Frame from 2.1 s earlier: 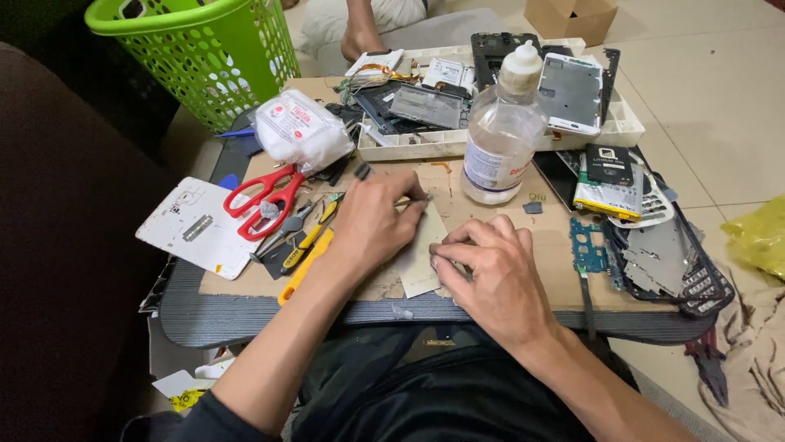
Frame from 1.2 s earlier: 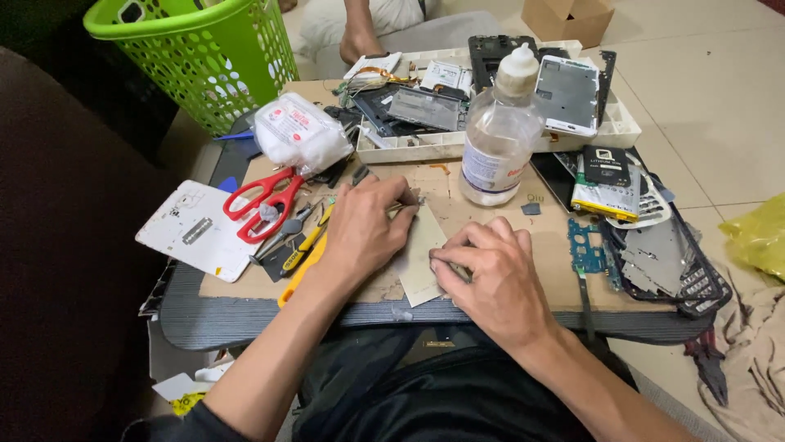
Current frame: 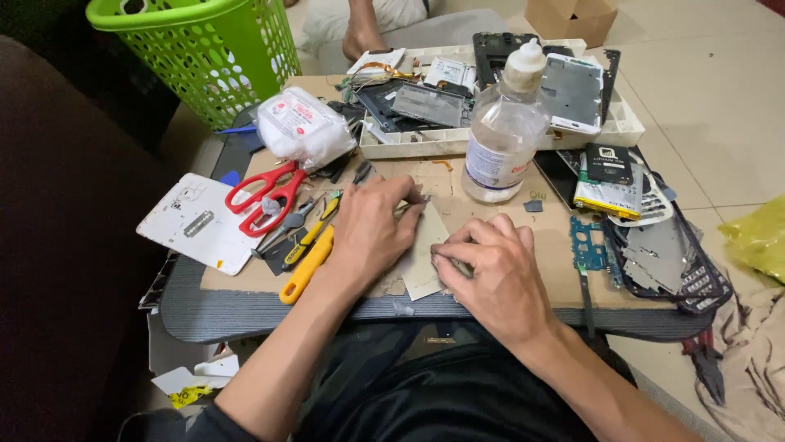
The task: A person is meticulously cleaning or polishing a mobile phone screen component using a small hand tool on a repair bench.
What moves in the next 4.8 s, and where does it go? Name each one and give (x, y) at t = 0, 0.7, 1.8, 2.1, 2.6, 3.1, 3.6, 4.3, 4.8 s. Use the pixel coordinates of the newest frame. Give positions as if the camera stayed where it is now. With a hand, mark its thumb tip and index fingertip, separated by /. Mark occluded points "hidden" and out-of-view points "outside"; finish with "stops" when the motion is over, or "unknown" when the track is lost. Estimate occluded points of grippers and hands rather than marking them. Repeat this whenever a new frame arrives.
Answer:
thin metal scraping tool: (406, 205) (392, 189) (383, 190) (385, 190) (383, 191) (376, 187) stops
left hand: (415, 211)/(416, 207) (410, 190)/(402, 187) (403, 189)/(401, 184) (404, 190)/(402, 183) (404, 192)/(400, 185) (392, 185)/(387, 179) stops
right hand: (436, 257)/(437, 256) (436, 250)/(435, 251) (452, 216)/(441, 216) (448, 201)/(447, 207) (448, 199)/(449, 207) (436, 215)/(447, 206) (436, 209)/(441, 205) (453, 218)/(456, 236) (499, 231)/(493, 217)

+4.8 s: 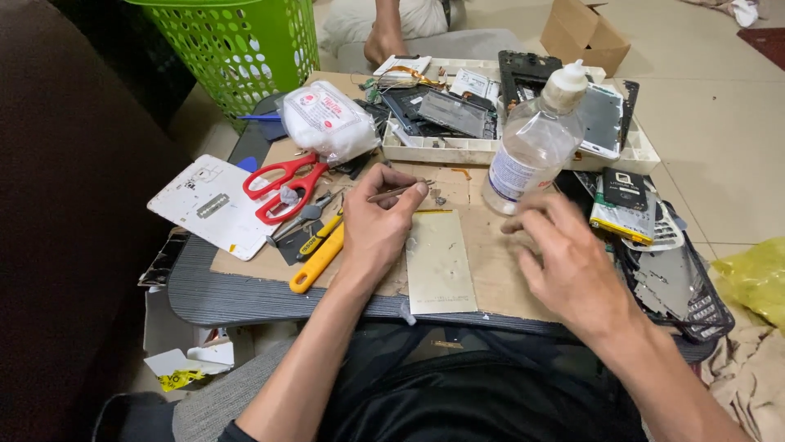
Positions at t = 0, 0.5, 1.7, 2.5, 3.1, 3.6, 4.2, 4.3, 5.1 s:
thin metal scraping tool: (399, 192) (402, 194) (420, 202) (432, 212) (444, 221) (436, 217) (433, 217) (435, 222) (456, 238)
left hand: (423, 188)/(415, 182) (423, 195)/(421, 192) (436, 209)/(429, 198) (446, 222)/(443, 217) (460, 230)/(456, 227) (446, 224)/(443, 219) (443, 222)/(442, 219) (447, 229)/(442, 228) (473, 253)/(474, 246)
right hand: (515, 245)/(511, 231) (503, 253)/(499, 236) (459, 261)/(458, 246) (457, 259)/(454, 247) (453, 263)/(452, 248) (451, 261)/(452, 249) (453, 260)/(452, 251) (453, 261)/(452, 250) (472, 261)/(479, 222)

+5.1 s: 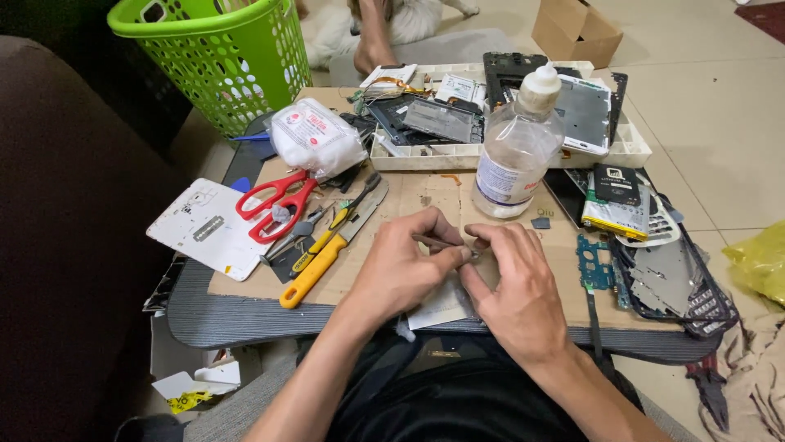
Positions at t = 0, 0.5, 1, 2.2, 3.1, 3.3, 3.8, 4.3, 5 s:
thin metal scraping tool: (442, 244) (439, 244) (427, 235) (394, 240) (381, 238) (387, 243) stops
left hand: (459, 258)/(461, 250) (462, 253)/(459, 247) (452, 244)/(448, 238) (412, 244)/(407, 243) (397, 239)/(392, 237) (401, 243)/(392, 244) (396, 241)/(389, 241) (400, 243)/(391, 243) (402, 245)/(393, 245)
right hand: (462, 265)/(465, 226) (464, 261)/(475, 248) (475, 254)/(478, 223) (445, 272)/(443, 247) (417, 302)/(411, 258) (417, 304)/(418, 257) (488, 247)/(462, 221) (468, 243)/(465, 227) (469, 241)/(475, 215)

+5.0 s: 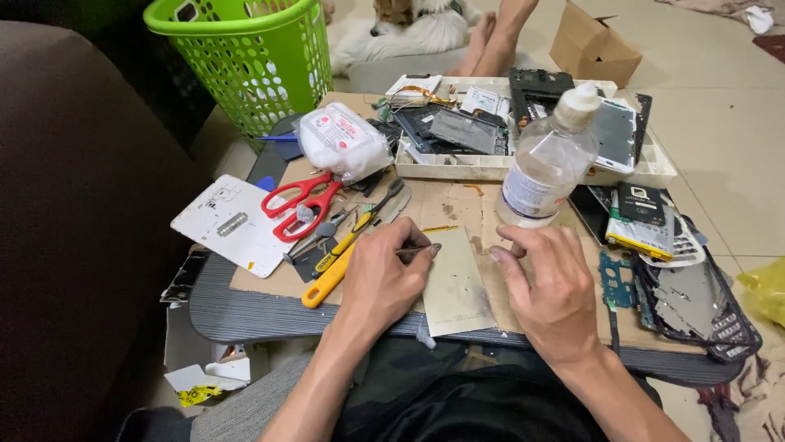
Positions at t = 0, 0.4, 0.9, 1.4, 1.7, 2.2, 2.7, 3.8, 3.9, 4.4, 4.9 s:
thin metal scraping tool: (415, 250) (415, 250) (416, 252) (417, 253) (418, 252) (421, 255) (418, 253) (413, 234) (426, 255) (438, 244) (428, 238)
left hand: (429, 254)/(420, 253) (432, 254)/(422, 253) (436, 257)/(429, 252) (438, 258)/(430, 253) (439, 258)/(430, 251) (446, 261)/(432, 252) (444, 258)/(432, 254) (434, 242)/(427, 239) (446, 267)/(442, 261) (470, 249)/(458, 249) (461, 244)/(447, 246)
right hand: (497, 255)/(507, 230) (494, 260)/(503, 239) (493, 255)/(492, 249) (512, 245)/(503, 232) (508, 249)/(504, 235) (493, 256)/(490, 233) (474, 269)/(473, 263) (509, 258)/(479, 236) (512, 256)/(483, 234) (473, 262)/(468, 239) (487, 246)/(479, 245)

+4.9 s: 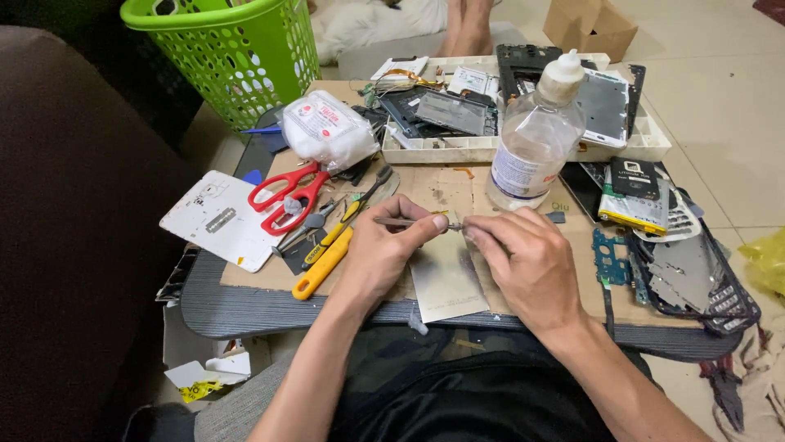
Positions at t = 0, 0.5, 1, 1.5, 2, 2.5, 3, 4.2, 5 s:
thin metal scraping tool: (415, 222) (414, 221) (415, 220) (408, 221) (410, 219) (415, 227) (408, 261) (397, 215) (412, 211)
left hand: (447, 226)/(435, 230) (447, 222)/(436, 225) (449, 221)/(436, 225) (440, 221)/(428, 224) (431, 221)/(424, 220) (435, 234)/(429, 228) (427, 273)/(422, 266) (416, 223)/(408, 222) (433, 221)/(423, 219)
right hand: (474, 227)/(466, 226) (535, 210)/(525, 236) (475, 232)/(477, 231) (508, 217)/(504, 196) (475, 251)/(473, 207) (474, 250)/(469, 211) (472, 250)/(467, 212) (474, 249)/(469, 212) (476, 248)/(473, 211)

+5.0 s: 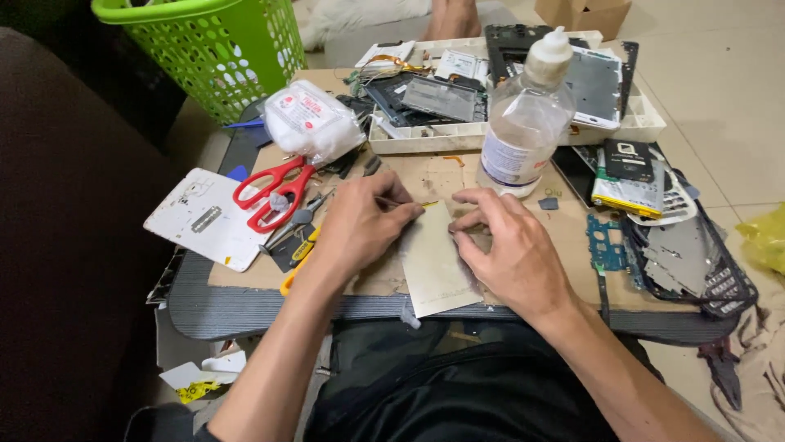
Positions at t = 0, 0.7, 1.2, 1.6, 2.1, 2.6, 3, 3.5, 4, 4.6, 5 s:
phone screen panel, silver on one side and black on the other: (437, 260) (435, 262) (429, 263) (430, 258) (431, 262) (423, 255) (423, 257) (441, 221) (461, 230) (457, 236) (461, 239)
thin metal scraping tool: (395, 204) (398, 204) (416, 203) (379, 218) (388, 223) (363, 209) (346, 205) (324, 201) (365, 227) (421, 266) (381, 244)
left hand: (416, 214)/(407, 212) (417, 212)/(410, 212) (434, 207)/(428, 207) (400, 226)/(391, 223) (409, 230)/(402, 227) (388, 205)/(376, 208) (373, 199)/(362, 205) (354, 185)/(344, 192) (389, 215)/(381, 222) (443, 263)/(435, 267) (410, 244)/(399, 245)
right hand: (461, 238)/(456, 201) (459, 238)/(450, 202) (454, 239)/(447, 203) (457, 237)/(450, 202) (457, 238)/(450, 204) (449, 342)/(418, 277) (445, 321)/(425, 274) (477, 238)/(467, 218) (500, 240)/(482, 240) (492, 248)/(484, 247) (495, 249)/(481, 243)

